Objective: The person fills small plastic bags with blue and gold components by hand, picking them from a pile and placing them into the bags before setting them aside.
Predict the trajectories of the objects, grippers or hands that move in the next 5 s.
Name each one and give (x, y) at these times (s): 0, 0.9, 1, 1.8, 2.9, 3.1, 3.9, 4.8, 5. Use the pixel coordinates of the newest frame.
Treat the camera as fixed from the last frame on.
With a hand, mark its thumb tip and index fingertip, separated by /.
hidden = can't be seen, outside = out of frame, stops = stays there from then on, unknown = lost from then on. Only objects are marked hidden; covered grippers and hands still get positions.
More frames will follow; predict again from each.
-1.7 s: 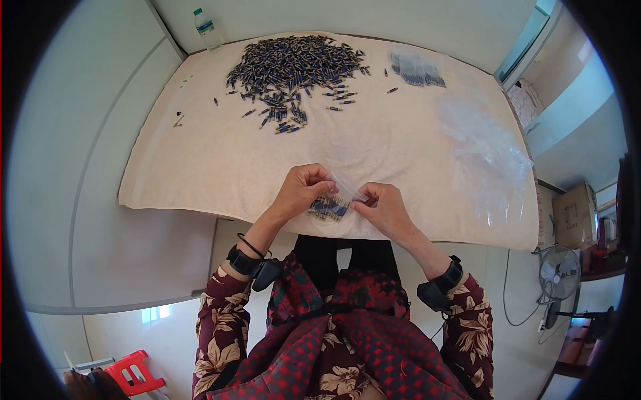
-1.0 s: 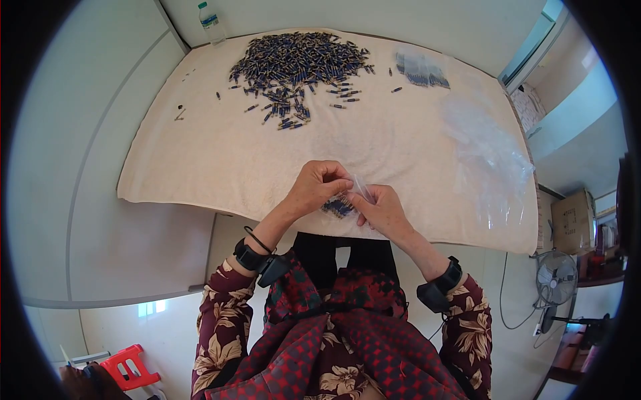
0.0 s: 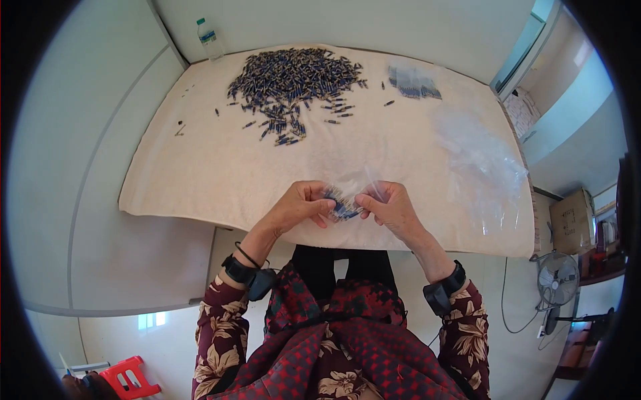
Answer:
clear plastic bag filled with components: (351, 196) (352, 211) (355, 211) (357, 206) (355, 202) (361, 197) (425, 115) (429, 88) (429, 88)
left hand: (335, 203)/(339, 201) (346, 213)/(356, 219) (345, 210)/(356, 219) (337, 216)/(347, 215) (347, 233)/(346, 211) (347, 232)/(345, 215) (317, 216)/(314, 205) stops
right hand: (359, 197)/(360, 203) (367, 179)/(354, 179) (368, 182)/(354, 182) (369, 193)/(347, 192) (374, 191)/(352, 186) (380, 185)/(360, 178) (434, 101)/(421, 103) (439, 72)/(442, 71) (435, 68)/(438, 62)

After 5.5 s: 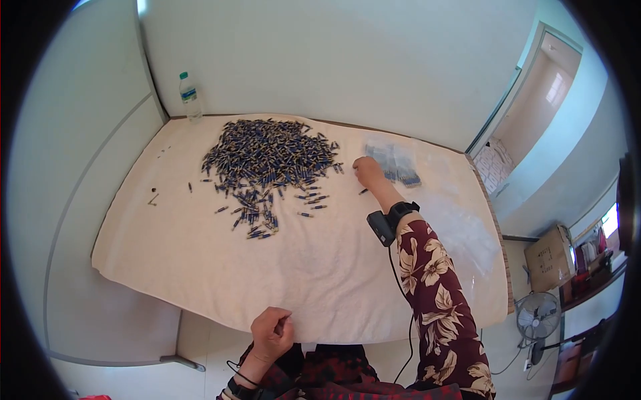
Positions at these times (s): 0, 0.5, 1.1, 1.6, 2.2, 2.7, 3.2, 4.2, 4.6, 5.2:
blue and gold connector: (364, 191) (364, 191) (315, 172) hidden hidden hidden hidden hidden hidden hidden
handful of blue and gold connectors: hidden hidden hidden (276, 150) (280, 156) (288, 190) (306, 221) (311, 228) (320, 226) (320, 226)
left hand: (286, 317)/(287, 315) (284, 319)/(284, 316) (247, 229)/(246, 225) (262, 152)/(250, 142) (278, 142)/(273, 150) (284, 173)/(285, 181) (303, 210)/(303, 209) (301, 246)/(313, 223) (308, 244)/(315, 226) (350, 286)/(358, 277)
right hand: (357, 168)/(353, 165) (368, 194)/(363, 190) (317, 180)/(319, 174) (297, 139)/(303, 127) (278, 147)/(283, 144) (286, 178)/(288, 179) (307, 222)/(310, 215) (332, 254)/(331, 228) (456, 256)/(455, 250) (467, 293)/(467, 284)

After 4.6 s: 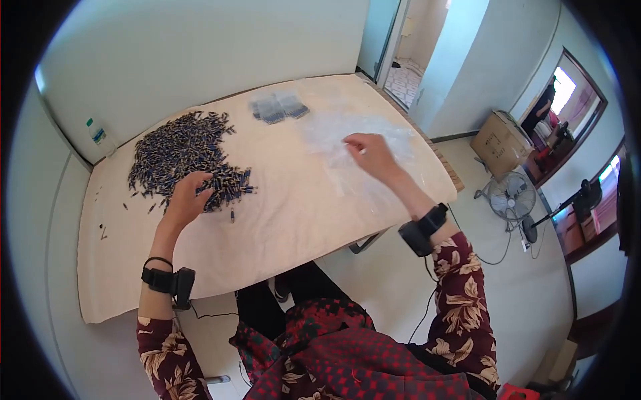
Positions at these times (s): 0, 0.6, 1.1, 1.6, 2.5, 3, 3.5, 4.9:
clear plastic zip bag: hidden (384, 183) (368, 183) (272, 208) (212, 281) (207, 272) (209, 270) (218, 264)
left hand: (211, 192)/(211, 176) (255, 210)/(259, 199) (265, 228)/(269, 219) (249, 222)/(248, 210) (206, 272)/(206, 281) (206, 269)/(195, 269) (208, 266)/(203, 268) (218, 266)/(212, 265)
right hand: (349, 146)/(346, 142) (385, 178)/(380, 169) (373, 184)/(372, 179) (281, 188)/(280, 191) (221, 255)/(221, 258) (212, 265)/(217, 263) (209, 273)/(216, 267) (216, 252)/(213, 244)

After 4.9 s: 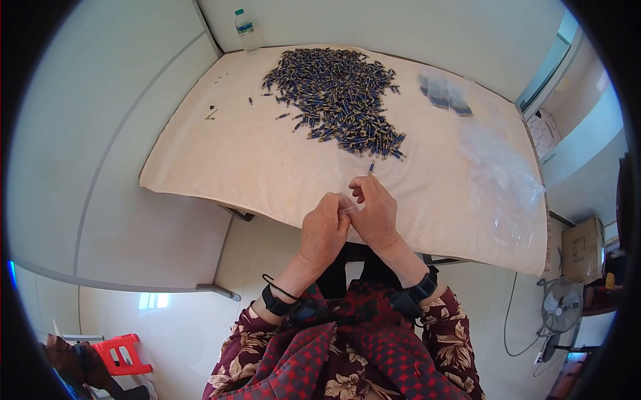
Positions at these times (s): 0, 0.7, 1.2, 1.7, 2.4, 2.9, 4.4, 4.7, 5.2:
clear plastic zip bag: (347, 209) (354, 195) (358, 200) (354, 219) (332, 219) (327, 213) (337, 207) (340, 207) (343, 205)
left hand: (344, 211)/(341, 206) (351, 208)/(348, 204) (325, 201)/(337, 184) (308, 196)/(328, 167) (281, 200)/(303, 169) (287, 208)/(295, 174) (310, 191)/(317, 178) stops
right hand: (349, 196)/(353, 187) (353, 189)/(358, 183) (362, 195)/(367, 201) (354, 209)/(353, 216) (373, 211)/(362, 206) (355, 225)/(353, 229) (359, 208)/(342, 199) (366, 208)/(350, 196) (374, 209)/(366, 202)

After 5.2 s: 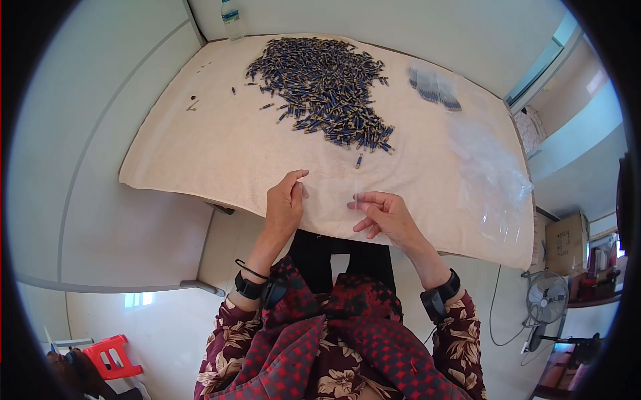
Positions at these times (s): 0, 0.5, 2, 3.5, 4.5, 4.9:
blue and gold connector: (359, 161) (359, 161) (350, 180) (369, 232) (379, 210) (368, 206)
blue and gold connector: hidden hidden (343, 159) (369, 228) (381, 208) (369, 203)
left hand: (299, 184)/(306, 172) (301, 179)/(305, 166) (329, 159)/(333, 157) (356, 232)/(358, 230) (357, 198)/(349, 197) (355, 199)/(350, 206)
right hand: (364, 204)/(355, 197) (378, 170)/(377, 165) (359, 175)/(355, 168) (378, 233)/(376, 225) (388, 214)/(388, 213) (376, 207)/(377, 207)

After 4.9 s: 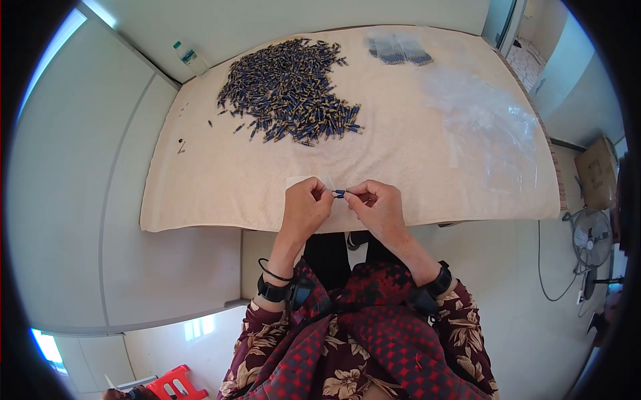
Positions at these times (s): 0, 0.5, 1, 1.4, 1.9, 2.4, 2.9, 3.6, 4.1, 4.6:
clear plastic zip bag: (311, 196) (314, 194) (307, 193) (303, 188) (297, 191) (291, 190) (288, 192) stops
blue and gold connector: (340, 195) (335, 203) (329, 209) (322, 209) (318, 207) (316, 209) (317, 207) (315, 208) stops
blue and gold connector: (340, 192) (335, 200) (329, 206) (324, 203) (320, 202) (316, 205) (317, 204) (316, 205) stops
left hand: (327, 192)/(324, 199) (330, 192)/(328, 199) (325, 196)/(324, 200) (306, 222)/(307, 212) (310, 229)/(315, 213) (310, 231)/(318, 213) stops
right hand: (347, 194)/(349, 194) (342, 203)/(344, 200) (340, 212)/(341, 208) (341, 210)/(339, 204) (335, 210)/(333, 204) (334, 211)/(331, 205) (334, 211)/(328, 203) (334, 212)/(325, 200) (330, 214)/(322, 203) (333, 193)/(334, 187)

